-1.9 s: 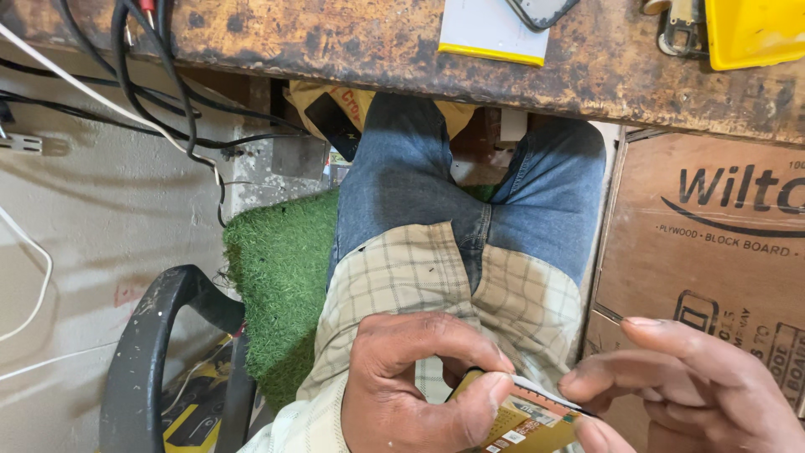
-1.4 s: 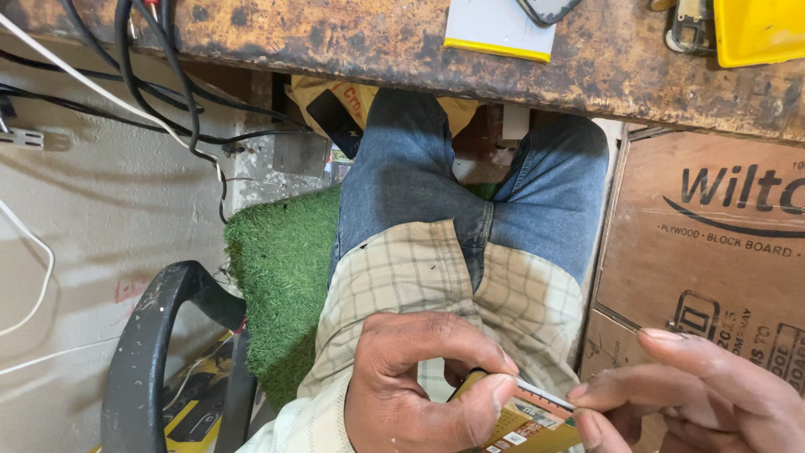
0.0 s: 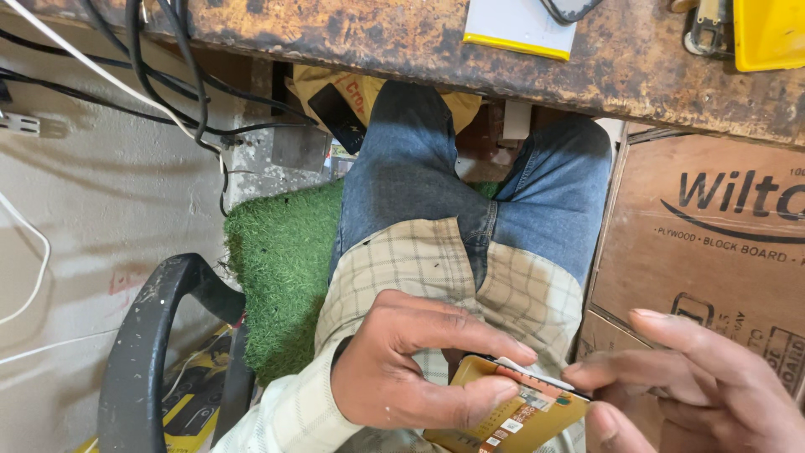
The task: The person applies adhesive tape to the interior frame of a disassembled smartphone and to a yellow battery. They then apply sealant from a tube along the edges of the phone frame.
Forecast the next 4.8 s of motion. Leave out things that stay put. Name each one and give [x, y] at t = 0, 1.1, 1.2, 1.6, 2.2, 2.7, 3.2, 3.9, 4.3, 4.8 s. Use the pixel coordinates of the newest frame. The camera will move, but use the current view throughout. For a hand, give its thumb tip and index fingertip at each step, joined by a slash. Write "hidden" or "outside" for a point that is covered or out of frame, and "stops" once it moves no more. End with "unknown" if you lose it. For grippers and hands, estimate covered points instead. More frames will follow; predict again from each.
yellow-backed phone display panel: [516, 422] [507, 423] [513, 422] [504, 430] [516, 429] [515, 416] [509, 362] [521, 270] [299, 3] outside
left hand: [497, 400]/[516, 355] [484, 398]/[524, 382] [489, 405]/[528, 388] [508, 415]/[510, 348] [489, 414]/[500, 387] [519, 415]/[474, 402] [471, 352]/[486, 335] [394, 265]/[411, 193] [241, 135]/[182, 30] outside
right hand: [600, 390]/[644, 313] [591, 386]/[557, 354] [567, 384]/[551, 356] [556, 405]/[544, 378] [568, 436]/[551, 393] [547, 433]/[530, 394] [540, 358]/[540, 329] [612, 320]/[605, 250] [671, 284]/[638, 236] [592, 239]/[606, 188]

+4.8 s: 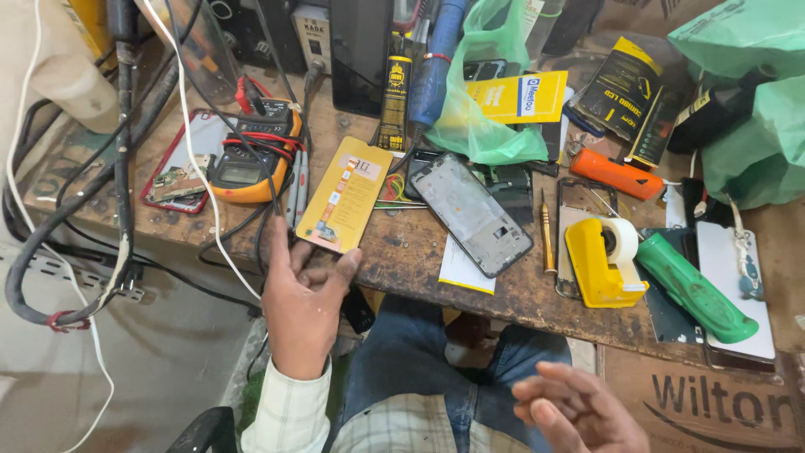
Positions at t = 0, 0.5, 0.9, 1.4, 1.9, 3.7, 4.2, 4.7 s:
black and yellow glue tube: [395, 101] [395, 101] [398, 94] [405, 67] [602, 108] hidden hidden hidden
left hand: [356, 254]/[281, 213] [372, 282]/[284, 234] [361, 276]/[283, 234] [340, 255]/[295, 225] [320, 218]/[288, 192] outside outside [400, 70]/[398, 31]
right hand: [540, 406]/[545, 370] [374, 93]/[432, 54] [384, 85]/[425, 79] [402, 60]/[427, 42] [613, 118]/[650, 84] unknown

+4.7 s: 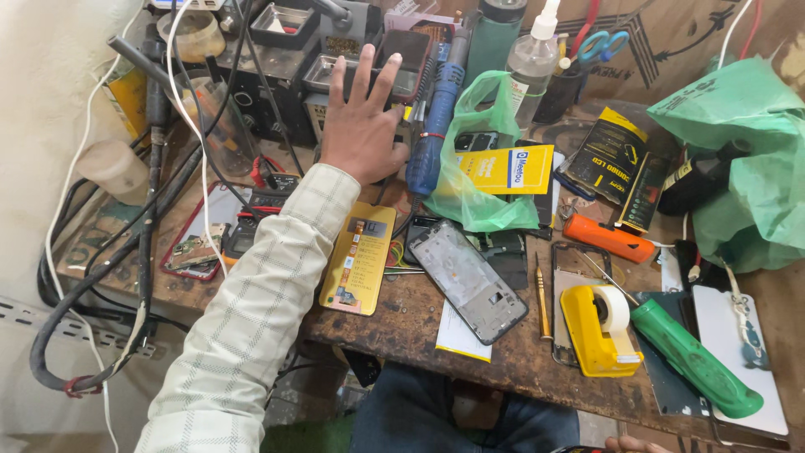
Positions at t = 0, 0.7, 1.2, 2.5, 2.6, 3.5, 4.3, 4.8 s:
left hand: [397, 147]/[395, 114] [292, 301]/[319, 276] [340, 313]/[366, 281] outside outside outside/[465, 438] [488, 375]/[442, 325] [484, 279]/[409, 234]

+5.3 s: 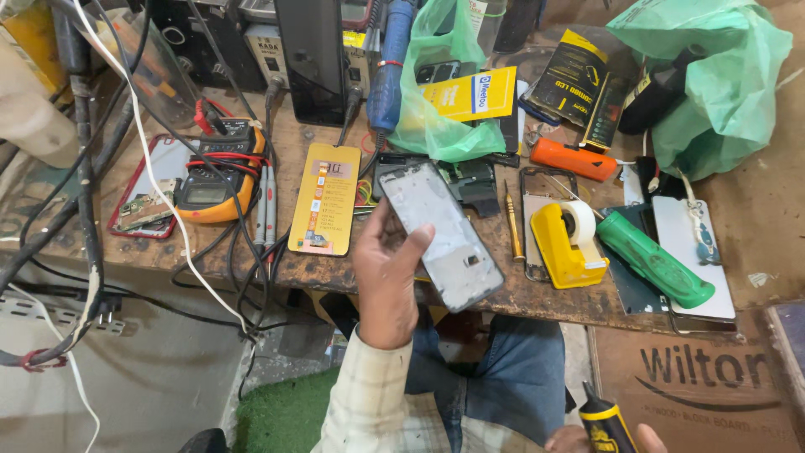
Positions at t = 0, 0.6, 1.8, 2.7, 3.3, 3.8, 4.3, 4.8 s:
black and yellow glue tube: [609, 435] [608, 392] [450, 311] [435, 302] [428, 303] [433, 303] [437, 304] [441, 307]
gray smartphone frame: [441, 235] [394, 380] [350, 354] [356, 326] [358, 328] [358, 330] [360, 331] [367, 330]
left hand: [428, 225]/[403, 181] [307, 366]/[359, 284] [298, 311]/[360, 285] [304, 296]/[348, 268] [305, 298]/[350, 269] [305, 301]/[349, 266] [308, 304]/[348, 263] [317, 306]/[350, 262]
right hand: [639, 421]/[569, 448] [621, 376]/[549, 379] [435, 306]/[456, 284] [410, 305]/[440, 283] [406, 304]/[431, 282] [411, 300]/[436, 281] [416, 299]/[439, 278] [421, 305]/[445, 286]

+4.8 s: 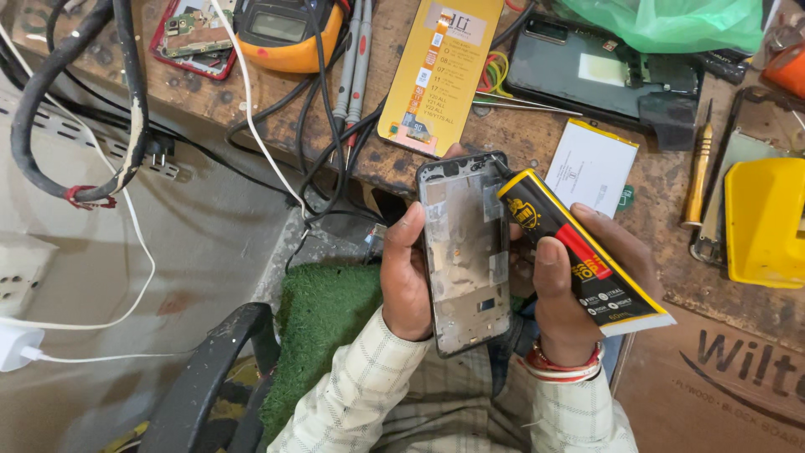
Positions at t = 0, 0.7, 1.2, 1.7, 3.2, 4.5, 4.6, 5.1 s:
black and yellow glue tube: [577, 253] [705, 231] [704, 279] [672, 310] [584, 263] [625, 286] [648, 278] [635, 273]
gray smartphone frame: [465, 253] [476, 311] [475, 353] [471, 350] [473, 276] [457, 277] [454, 256] [448, 248]
left hand: [410, 206]/[460, 151] [421, 218]/[490, 170] [424, 247]/[508, 195] [412, 262]/[480, 189] [435, 225]/[464, 158] [435, 206]/[479, 145] [440, 189]/[489, 139] [452, 177]/[501, 140]
right hand: [551, 243]/[590, 224] [708, 292]/[715, 213] [728, 353]/[754, 239] [676, 364]/[729, 266] [552, 248]/[586, 221] [595, 272]/[638, 230] [602, 259]/[648, 223] [592, 249]/[630, 219]

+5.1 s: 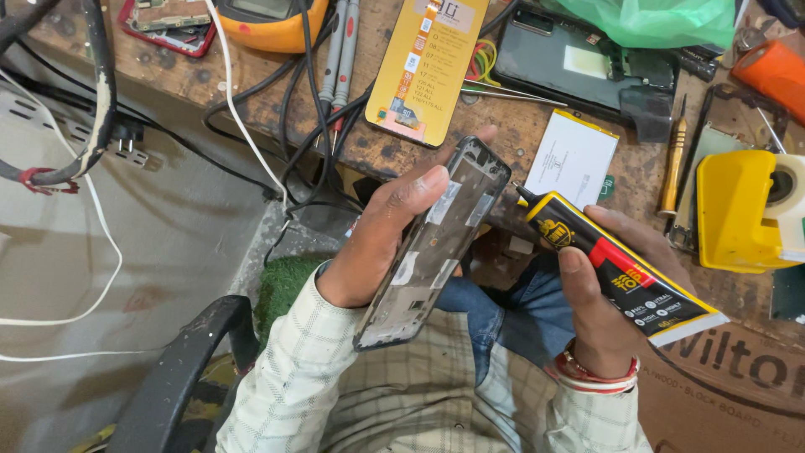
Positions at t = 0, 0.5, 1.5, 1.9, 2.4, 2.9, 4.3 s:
black and yellow glue tube: [613, 267] [605, 265] [598, 276] [597, 278] [593, 280] [593, 287] [706, 285]
gray smartphone frame: [433, 244] [432, 243] [433, 244] [434, 243] [432, 241] [433, 242] [455, 268]
left hand: [438, 172]/[484, 137] [437, 174]/[482, 133] [439, 173]/[484, 134] [439, 174]/[483, 136] [438, 171]/[483, 134] [436, 172]/[480, 135] [440, 189]/[480, 127]
right hand: [572, 244]/[607, 215] [563, 249]/[592, 221] [555, 256]/[583, 227] [553, 259]/[580, 229] [549, 264]/[573, 232] [546, 274]/[570, 239] [691, 298]/[726, 225]

